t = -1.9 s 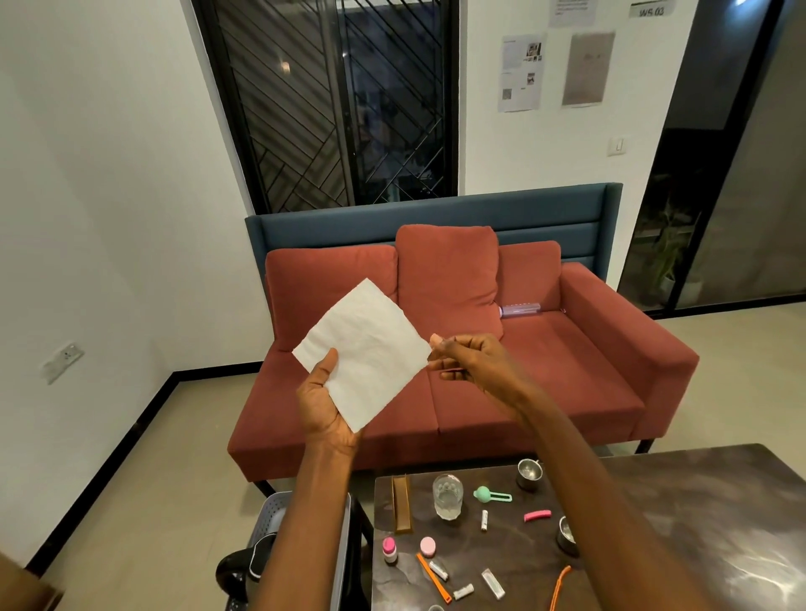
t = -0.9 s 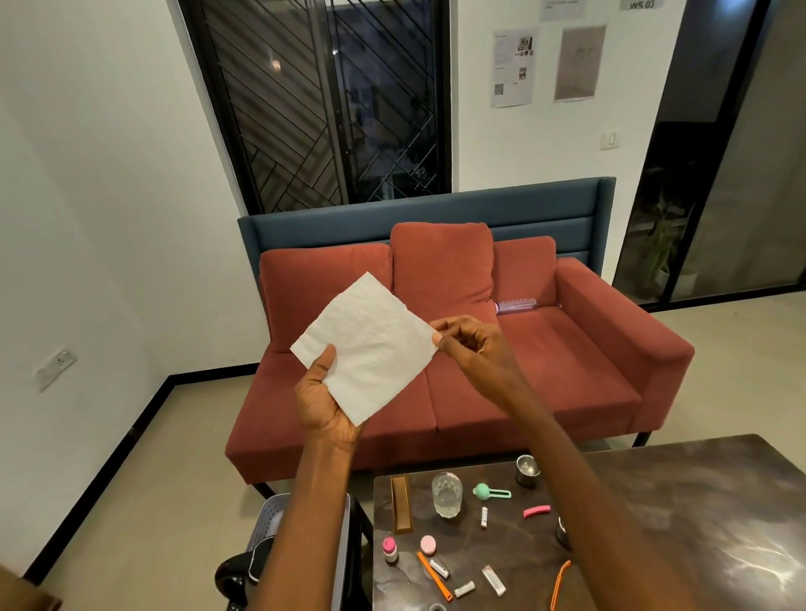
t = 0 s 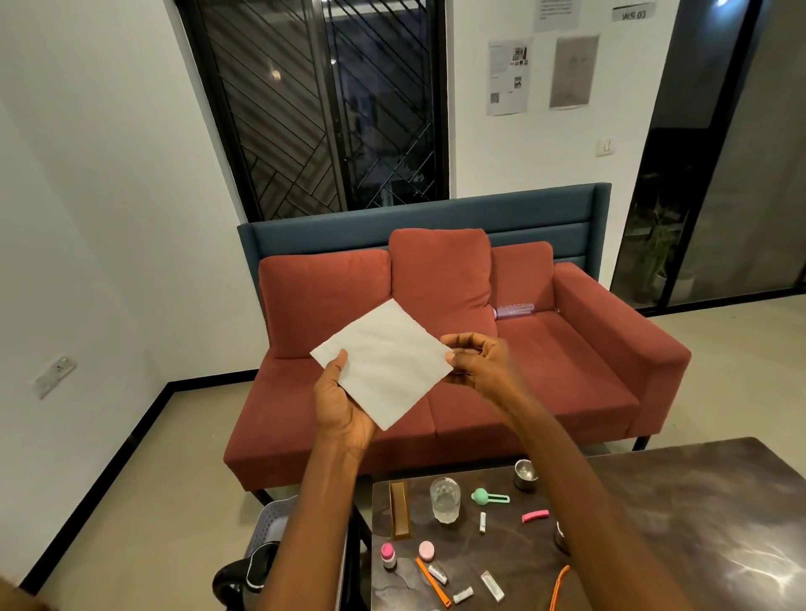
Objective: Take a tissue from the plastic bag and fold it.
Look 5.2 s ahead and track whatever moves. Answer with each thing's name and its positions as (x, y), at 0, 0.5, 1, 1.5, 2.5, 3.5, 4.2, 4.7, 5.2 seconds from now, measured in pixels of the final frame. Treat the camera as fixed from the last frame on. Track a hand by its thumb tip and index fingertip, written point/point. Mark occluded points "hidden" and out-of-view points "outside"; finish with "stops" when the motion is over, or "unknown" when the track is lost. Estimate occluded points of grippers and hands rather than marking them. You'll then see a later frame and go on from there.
white paper tissue: (384, 362) (391, 366) (400, 372) (400, 380) (380, 391) (371, 386) (382, 397) (386, 360) (370, 344)
left hand: (351, 348)/(366, 342) (340, 353)/(358, 339) (367, 350)/(369, 335) (384, 358)/(400, 342) (345, 372)/(372, 359) (349, 379)/(377, 376) (350, 381)/(374, 375) (369, 364)/(387, 355) (344, 360)/(380, 351)
right hand: (447, 356)/(442, 345) (448, 354)/(444, 343) (422, 358)/(432, 340) (390, 362)/(390, 351) (400, 362)/(390, 341) (358, 417)/(370, 388) (398, 379)/(388, 380) (399, 330)/(397, 327) (356, 386)/(346, 377)

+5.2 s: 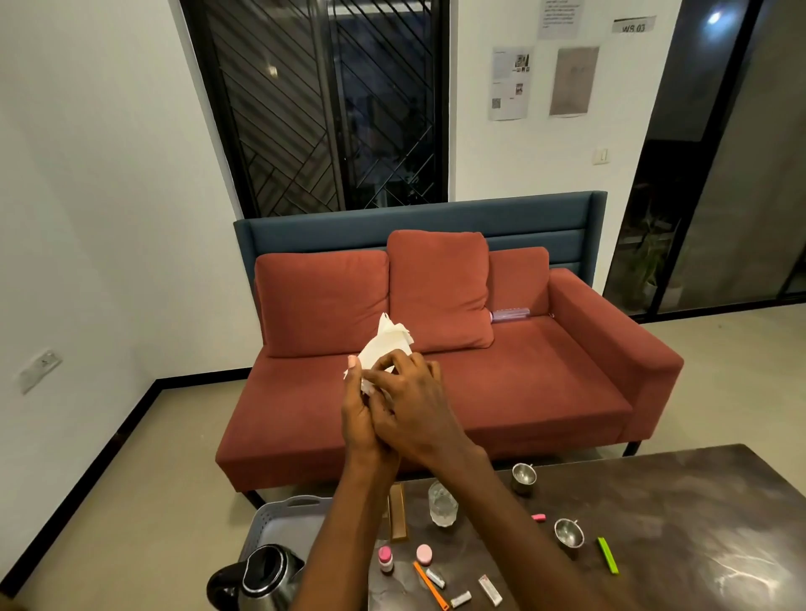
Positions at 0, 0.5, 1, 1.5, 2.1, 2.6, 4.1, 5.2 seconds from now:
white paper tissue: (385, 345) (411, 397) (428, 413) (437, 424) (453, 426) (448, 431) (362, 439) (386, 421)
left hand: (359, 361)/(394, 352) (398, 382)/(401, 378) (416, 401)/(412, 374) (420, 413)/(422, 366) (426, 429)/(456, 402) (411, 434)/(433, 438) (353, 423)/(356, 385) (384, 416)/(386, 383)
right hand: (373, 388)/(360, 378) (424, 364)/(434, 358) (457, 380)/(453, 366) (478, 389)/(462, 400) (466, 435)/(463, 432) (473, 448)/(468, 430) (431, 404)/(415, 401) (440, 376)/(433, 362)

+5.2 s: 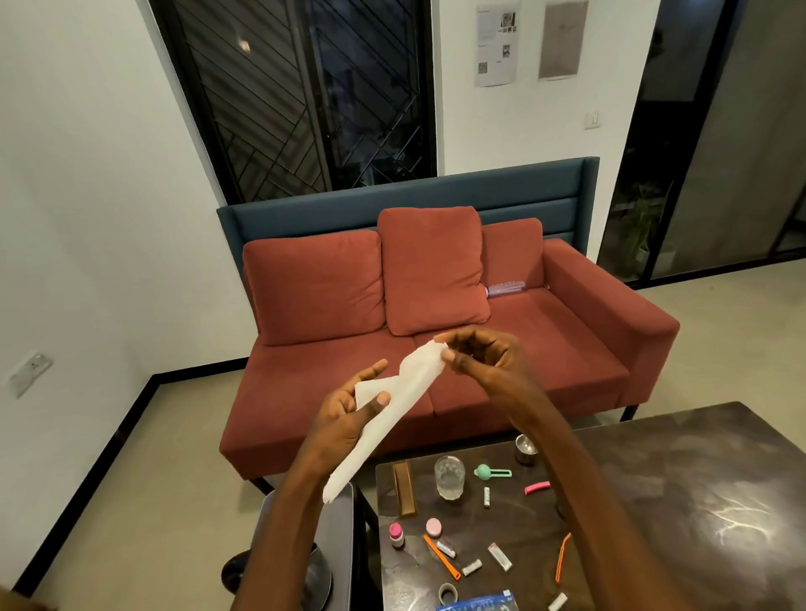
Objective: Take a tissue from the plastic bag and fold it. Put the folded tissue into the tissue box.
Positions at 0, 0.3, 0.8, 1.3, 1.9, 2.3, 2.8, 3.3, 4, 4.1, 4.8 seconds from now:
white paper tissue: (390, 403) (397, 416) (410, 424) (403, 452) (390, 465) (404, 481) stops
left hand: (388, 398)/(387, 364) (394, 390)/(382, 354) (391, 393)/(403, 405) (399, 448)/(413, 465) (368, 457)/(394, 463) (360, 481)/(378, 485) (346, 521)/(363, 521) (349, 523)/(365, 522) (434, 577)/(447, 575) (449, 595)/(461, 594) outside
right hand: (444, 354)/(436, 340) (440, 374)/(435, 353) (449, 364)/(444, 356) (405, 494)/(399, 453) (387, 474)/(381, 475) (401, 464)/(405, 466) (398, 460)/(405, 455) (394, 458)/(403, 456) (493, 586)/(492, 591) outside outside

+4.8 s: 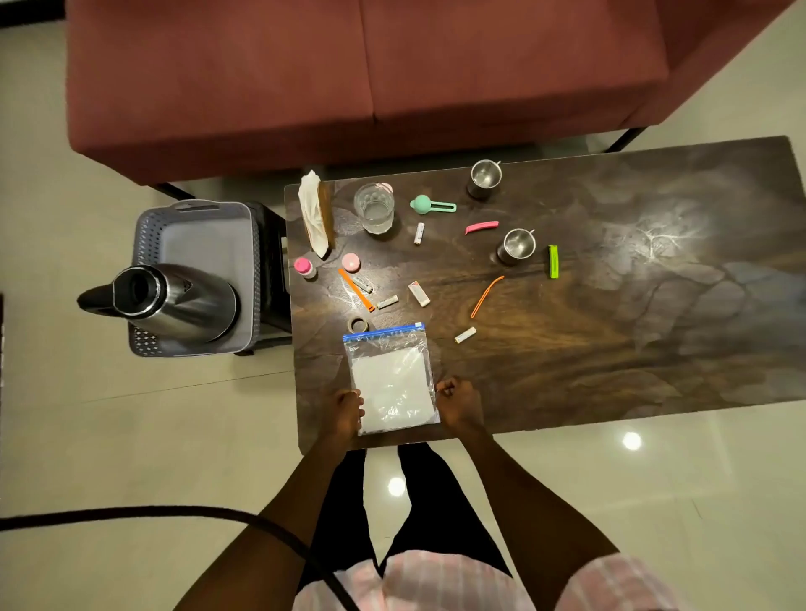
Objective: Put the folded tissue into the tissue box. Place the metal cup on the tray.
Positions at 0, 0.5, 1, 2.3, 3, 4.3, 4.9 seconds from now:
small steel cup: (484, 179) (484, 179) (484, 179) (494, 200) (278, 125) (161, 225) (159, 227)
small steel cup: (516, 247) (516, 247) (516, 247) (527, 236) (328, 120) (143, 202) hidden
left hand: (357, 395)/(366, 403) (345, 390)/(356, 399) (382, 314)/(390, 318) (486, 193)/(479, 189) (259, 118)/(258, 122) (148, 222)/(144, 218) (187, 160)/(191, 158)
right hand: (442, 393)/(441, 394) (437, 373)/(437, 377) (486, 317)/(483, 311) (537, 243)/(539, 247) (360, 137)/(372, 147) (199, 223)/(213, 225) (241, 222)/(236, 227)

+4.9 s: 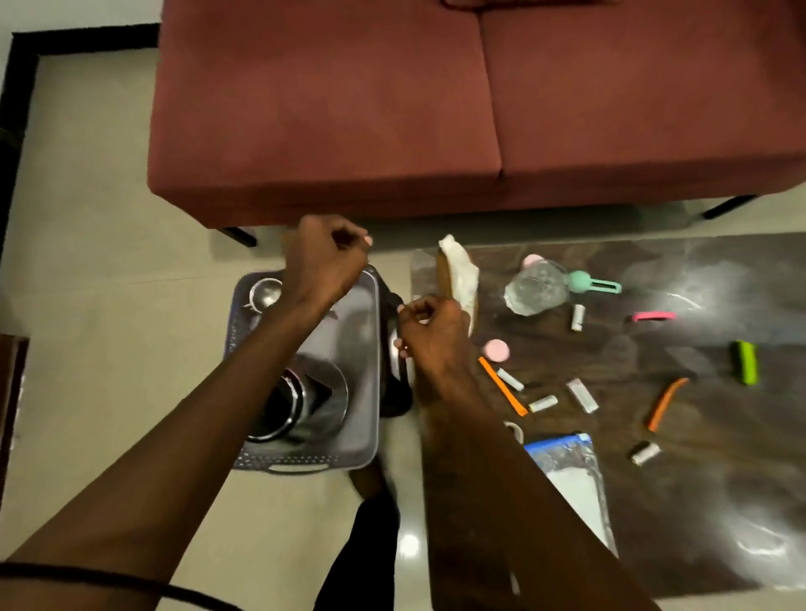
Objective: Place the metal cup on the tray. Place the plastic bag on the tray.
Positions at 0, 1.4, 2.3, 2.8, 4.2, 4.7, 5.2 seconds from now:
clear blue-zip plastic bag of tissues: (574, 494) outside hidden hidden hidden hidden (245, 269)
left hand: (365, 236)/(365, 233) outside unknown
right hand: (406, 312)/(401, 319) outside unknown

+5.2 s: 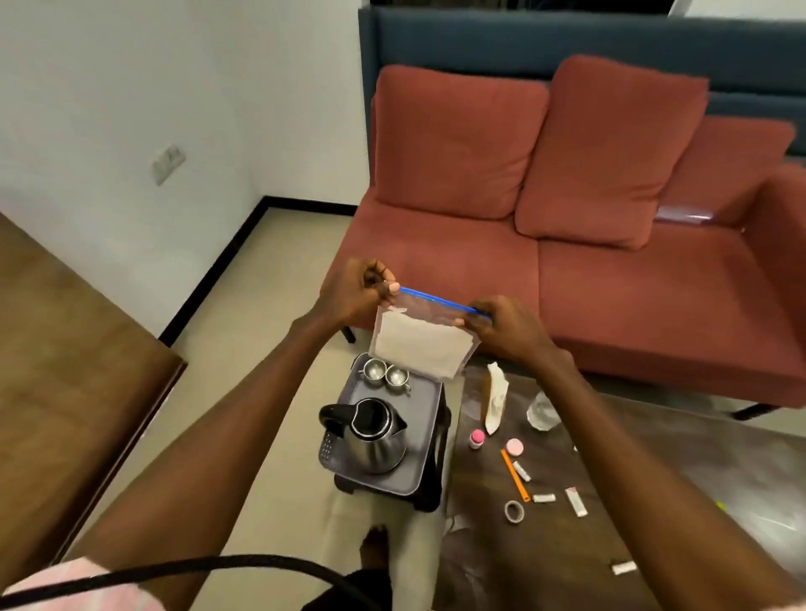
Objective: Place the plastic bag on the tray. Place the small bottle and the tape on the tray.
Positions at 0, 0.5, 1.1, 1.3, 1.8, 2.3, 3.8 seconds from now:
clear blue-zip plastic bag of tissues: (424, 334) (376, 382) (380, 395) stops
left hand: (392, 287)/(386, 287) (345, 374)/(343, 371) (345, 376)/(339, 367) (350, 365)/(340, 353) (476, 431)/(483, 428) (535, 521)/(534, 528) (499, 453)/(478, 441)
right hand: (461, 320)/(470, 326) (406, 374)/(404, 371) (411, 403)/(413, 386) (438, 420)/(433, 414) (545, 499)/(533, 493) (607, 565)/(596, 557) (542, 479)/(536, 462)

